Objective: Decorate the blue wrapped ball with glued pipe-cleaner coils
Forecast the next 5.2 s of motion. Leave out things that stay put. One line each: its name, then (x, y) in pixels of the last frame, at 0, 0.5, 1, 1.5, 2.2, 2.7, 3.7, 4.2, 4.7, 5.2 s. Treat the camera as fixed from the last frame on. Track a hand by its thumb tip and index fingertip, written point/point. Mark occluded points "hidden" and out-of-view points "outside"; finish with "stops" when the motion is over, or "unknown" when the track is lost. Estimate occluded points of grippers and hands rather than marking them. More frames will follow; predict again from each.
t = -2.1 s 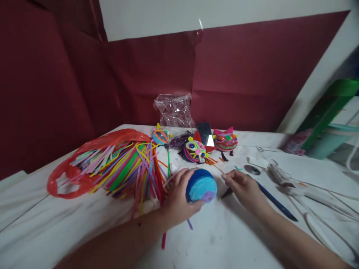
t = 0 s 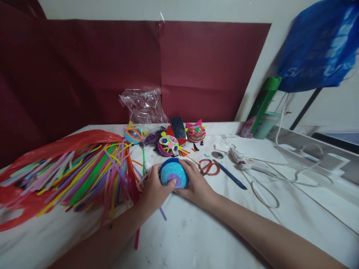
left hand: (172, 179)/(164, 167) (165, 171)/(166, 164) (159, 173)/(158, 177) (172, 178)/(163, 165) (167, 175)/(164, 165) (161, 169)/(163, 165) (161, 173)/(157, 165) (159, 174)/(163, 165) (162, 187)/(163, 161) (162, 174)/(163, 164)
right hand: (177, 189)/(178, 160) (177, 186)/(180, 158) (178, 186)/(181, 159) (176, 189)/(179, 160) (173, 192)/(177, 160) (174, 190)/(178, 160) (180, 176)/(179, 165) (180, 176)/(180, 162) (175, 200)/(177, 161) (184, 186)/(179, 161)

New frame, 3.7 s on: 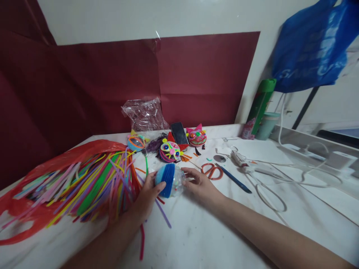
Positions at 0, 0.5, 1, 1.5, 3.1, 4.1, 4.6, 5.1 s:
blue wrapped ball: (170, 181) (169, 182) (172, 185) (178, 182) (174, 190) (160, 182) (162, 183) (163, 184)
left hand: (164, 179)/(160, 171) (161, 180)/(166, 172) (165, 193)/(165, 168) (164, 180)/(165, 171) (178, 207)/(162, 176) (161, 189)/(150, 170) (164, 192)/(152, 171) (166, 192)/(152, 171)
right hand: (182, 182)/(181, 171) (182, 182)/(182, 168) (178, 207)/(179, 167) (186, 192)/(181, 166) (180, 203)/(177, 172) (203, 157)/(205, 163) (204, 163)/(203, 163) unknown

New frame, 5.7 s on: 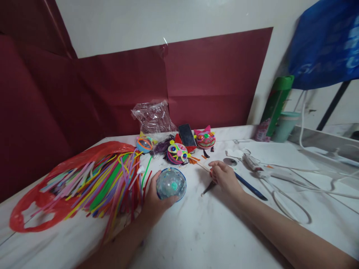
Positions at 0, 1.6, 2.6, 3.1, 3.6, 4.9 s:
blue wrapped ball: (171, 185) (154, 170) stops
white hot glue gun: (262, 170) (265, 164) (302, 182) (301, 187) stops
white paper sheet with cutouts: (276, 155) (276, 155) (276, 155) (266, 153) (255, 151) (203, 223)
red-handled scissors: (213, 184) (213, 184) (213, 184) (213, 184) (213, 184) (212, 166)
left hand: (175, 195)/(161, 172) (161, 171)/(148, 160) (176, 195)/(176, 196) (177, 200)/(177, 205) (181, 205)/(182, 203) (167, 204)/(163, 182)
right hand: (211, 166)/(211, 166) (284, 174)/(280, 167) (323, 191)/(308, 181) unknown

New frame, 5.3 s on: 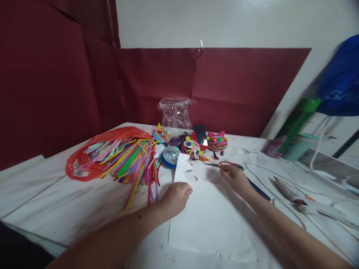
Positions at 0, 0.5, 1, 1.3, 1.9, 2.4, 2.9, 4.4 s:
left hand: (186, 190)/(189, 196) (182, 181)/(182, 187) (183, 179)/(181, 186) (183, 182)/(183, 187) (183, 179)/(181, 187) (181, 179)/(186, 182) (185, 183)/(186, 181) (178, 151)/(173, 144)
right hand: (220, 171)/(218, 169) (204, 196)/(198, 193) (205, 196)/(199, 193) (205, 197)/(199, 194) (205, 197)/(198, 194) (206, 192)/(206, 194) (229, 174)/(227, 176) (214, 191)/(212, 194)

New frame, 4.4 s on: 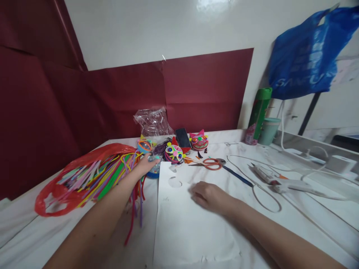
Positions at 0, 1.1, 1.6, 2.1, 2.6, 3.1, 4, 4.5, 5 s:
blue wrapped ball: (154, 166) (143, 152) (154, 148) (179, 182) (178, 188) (178, 186) (181, 189) stops
left hand: (159, 161)/(154, 155) (135, 146)/(139, 145) (144, 144)/(151, 142) (165, 168)/(173, 168) (174, 177)/(174, 174) (173, 177)/(172, 174) (181, 188)/(173, 174) (178, 182)/(175, 175) (177, 182)/(173, 175)
right hand: (196, 194)/(195, 198) (196, 192)/(196, 196) (196, 188)/(195, 193) (187, 199)/(190, 167) (186, 193)/(187, 174) (188, 190)/(188, 171) (191, 200)/(185, 173) (191, 199)/(185, 174) (188, 194)/(186, 174)

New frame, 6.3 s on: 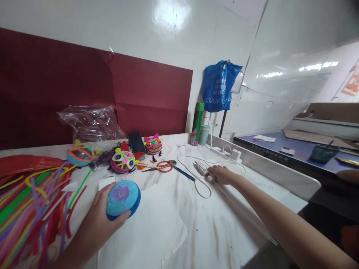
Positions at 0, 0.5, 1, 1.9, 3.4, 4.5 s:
white hot glue gun: (208, 173) (196, 169) (155, 211) (156, 210) (158, 212) (172, 185)
left hand: (125, 205)/(115, 184) (126, 208)/(114, 186) (130, 212)/(119, 187) (131, 213)/(122, 187) (131, 214)/(124, 187) (132, 210)/(128, 192)
right hand: (215, 176)/(210, 175) (193, 169)/(188, 172) (163, 221)/(165, 223) (163, 218)/(169, 222) (161, 220)/(168, 223) (173, 190)/(168, 198)

